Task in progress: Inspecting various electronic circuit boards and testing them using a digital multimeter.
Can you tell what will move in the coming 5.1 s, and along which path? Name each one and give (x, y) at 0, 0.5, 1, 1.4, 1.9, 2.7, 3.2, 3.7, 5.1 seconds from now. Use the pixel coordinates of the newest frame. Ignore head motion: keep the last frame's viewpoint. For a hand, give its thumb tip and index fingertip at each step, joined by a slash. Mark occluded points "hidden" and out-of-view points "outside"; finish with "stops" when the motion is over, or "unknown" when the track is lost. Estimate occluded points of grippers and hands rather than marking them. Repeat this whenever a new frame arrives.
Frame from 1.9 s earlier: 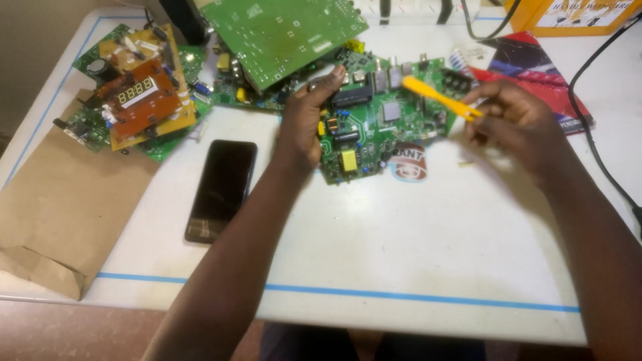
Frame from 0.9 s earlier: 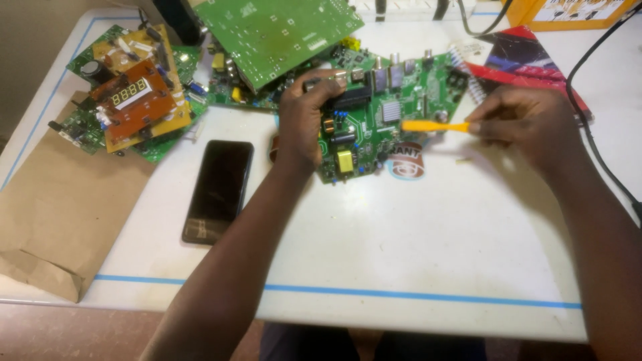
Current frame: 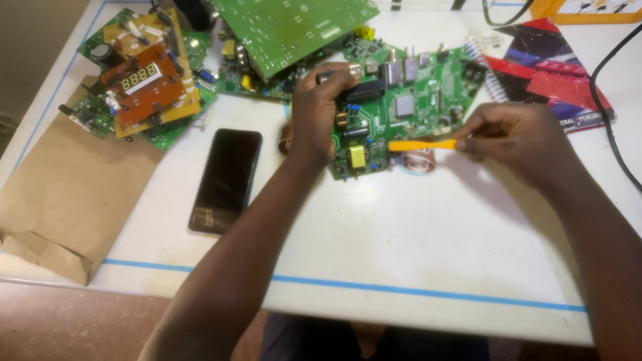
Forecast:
green circuit board with yellow transformer and silver heatsink: (394, 112) (393, 113) (391, 114) (393, 113) (392, 113) (393, 114) (390, 123) (390, 129) (391, 130)
yellow-orange toothbrush: (427, 145) (435, 143) (430, 144) (431, 142) (430, 143) (429, 144) (459, 105) (448, 113) (445, 117)
left hand: (354, 77)/(352, 69) (353, 78)/(352, 73) (351, 78)/(352, 78) (352, 79)/(354, 79) (349, 77)/(351, 77) (351, 79)/(354, 81) (351, 82)/(349, 93) (298, 51)/(298, 86) (256, 142)/(214, 98)
right hand: (461, 144)/(461, 144) (467, 142)/(469, 138) (464, 146)/(464, 140) (467, 142)/(463, 133) (464, 145)/(462, 136) (462, 145)/(458, 140) (487, 112)/(489, 105) (453, 152)/(451, 116) (459, 154)/(450, 113)

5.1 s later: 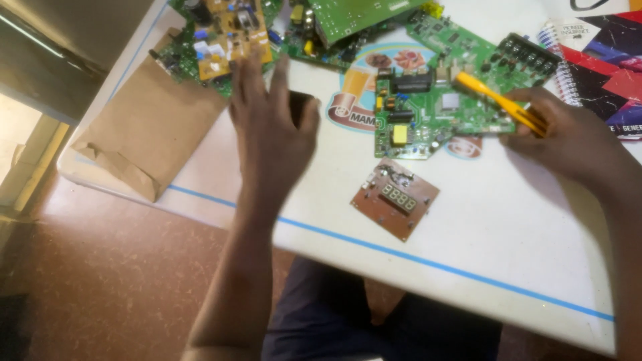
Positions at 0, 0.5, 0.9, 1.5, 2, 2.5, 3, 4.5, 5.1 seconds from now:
green circuit board with yellow transformer and silver heatsink: (441, 110) (441, 110) (440, 109) (409, 139) stops
yellow-orange toothbrush: (502, 102) (502, 101) (505, 102) (556, 89) (562, 97) (563, 97) (522, 90) stops
yellow circuit board with large capacitor: (231, 35) (240, 30) (260, 33) (459, 137) (454, 80) (439, 83) (436, 84) (444, 91) (452, 82)
left hand: (312, 99)/(282, 52) (251, 76)/(256, 32) (238, 53)/(255, 17) (399, 185)/(440, 186) (387, 56)/(372, 61) (383, 63)/(371, 78) (397, 65)/(379, 75) (402, 71)/(384, 81) (391, 63)/(381, 76)
right hand: (509, 142)/(508, 99) (512, 142)/(508, 101) (508, 141)/(510, 102) (518, 111)/(500, 87) (539, 103)/(533, 107) (561, 105)/(566, 77) (450, 153)/(458, 132) (485, 129)/(475, 122) (525, 98)/(525, 82)

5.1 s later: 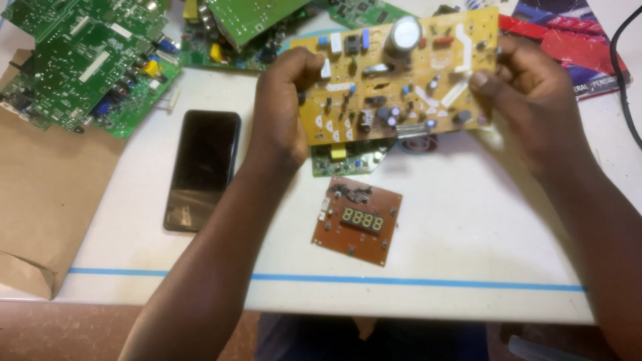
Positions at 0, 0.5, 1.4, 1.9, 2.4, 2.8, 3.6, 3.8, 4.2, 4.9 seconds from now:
green circuit board with yellow transformer and silver heatsink: (349, 155) (349, 155) (377, 128) (360, 65) (354, 71) (355, 72) (354, 60) (345, 60) stops
yellow circuit board with large capacitor: (395, 78) (415, 57) (454, 67) (432, 108) (422, 125) (423, 161) (407, 165) (418, 151) (407, 149) (405, 142)
left hand: (316, 60)/(308, 79) (330, 65)/(330, 48) (389, 162)/(379, 122) (334, 103)/(335, 78) (313, 107)/(313, 105) (353, 112)/(318, 100) (359, 85)/(330, 81) (415, 134)/(399, 128) (393, 163)/(383, 149) (395, 173)/(391, 161)
right hand: (474, 79)/(470, 59) (481, 78)/(472, 47) (534, 41)/(517, 43) (500, 66)/(500, 77) (487, 89)/(471, 100) (486, 114)/(473, 105) (465, 119)/(443, 105) (462, 118)/(446, 104) (463, 107)/(448, 104) (437, 161)/(426, 155)

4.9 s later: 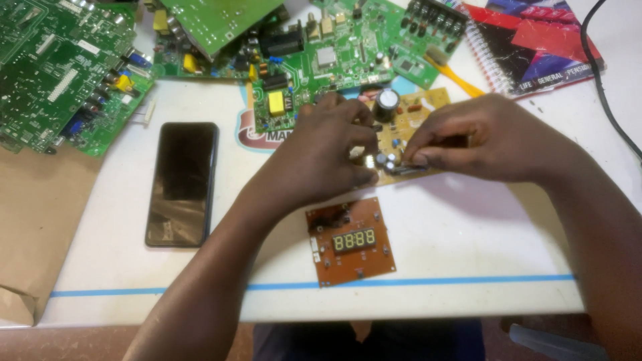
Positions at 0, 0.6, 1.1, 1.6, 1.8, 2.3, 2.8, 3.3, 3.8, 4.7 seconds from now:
left hand: (377, 176)/(373, 164) (378, 177)/(370, 166) (378, 177)/(367, 165) (379, 180)/(371, 163) (380, 165)/(373, 162) (381, 160)/(379, 157) (369, 178)/(375, 161) (368, 172)/(378, 158) (364, 154)/(362, 157) (358, 145)/(359, 139)
right hand: (419, 161)/(407, 156) (412, 184)/(401, 168) (408, 186)/(408, 177) (408, 166)/(401, 165) (410, 140)/(402, 130) (410, 143)/(406, 137) (409, 143)/(404, 136) (413, 148)/(398, 141) (409, 144)/(397, 138) (392, 145)/(386, 126)

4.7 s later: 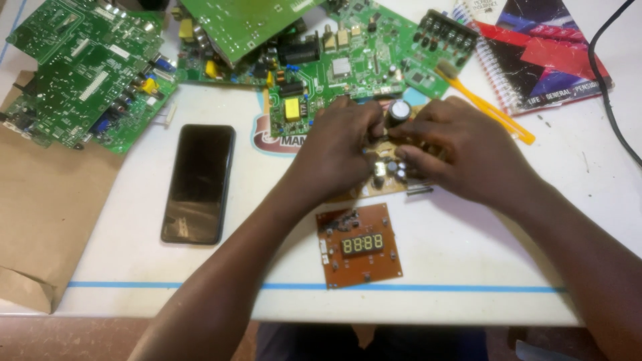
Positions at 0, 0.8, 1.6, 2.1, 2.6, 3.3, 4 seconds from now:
left hand: (369, 151)/(371, 146) (363, 132)/(376, 129) (363, 130)/(356, 136) (361, 128)/(356, 136) (351, 124)/(358, 139) (359, 123)/(360, 143) (360, 122)/(361, 142)
right hand: (402, 152)/(397, 135) (421, 126)/(413, 126) (419, 135)/(407, 98) (419, 135)/(407, 99) (463, 91)/(455, 85) (435, 116)/(422, 107) (435, 110)/(422, 114)

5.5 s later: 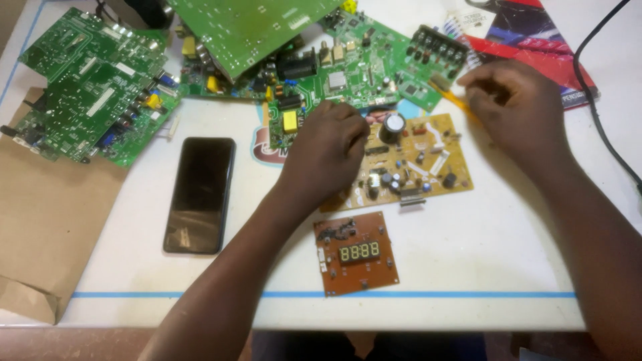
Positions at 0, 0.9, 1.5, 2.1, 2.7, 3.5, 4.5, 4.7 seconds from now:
yellow-orange toothbrush: (456, 100) (457, 97) (442, 108) (436, 119) (443, 117) (452, 100) (441, 92) (441, 92)
left hand: (362, 133)/(363, 145) (365, 134)/(383, 136) (362, 135)/(381, 133) (366, 143)/(376, 149) (365, 151)/(377, 146) (365, 150)/(380, 146) (380, 145)/(393, 128) (382, 148)/(390, 125)
right hand: (472, 92)/(465, 83) (467, 112)/(454, 84) (459, 106)/(449, 103) (450, 117)/(439, 114) (458, 114)/(444, 109) (462, 106)/(448, 86) (433, 130)/(418, 125) (429, 130)/(418, 126)

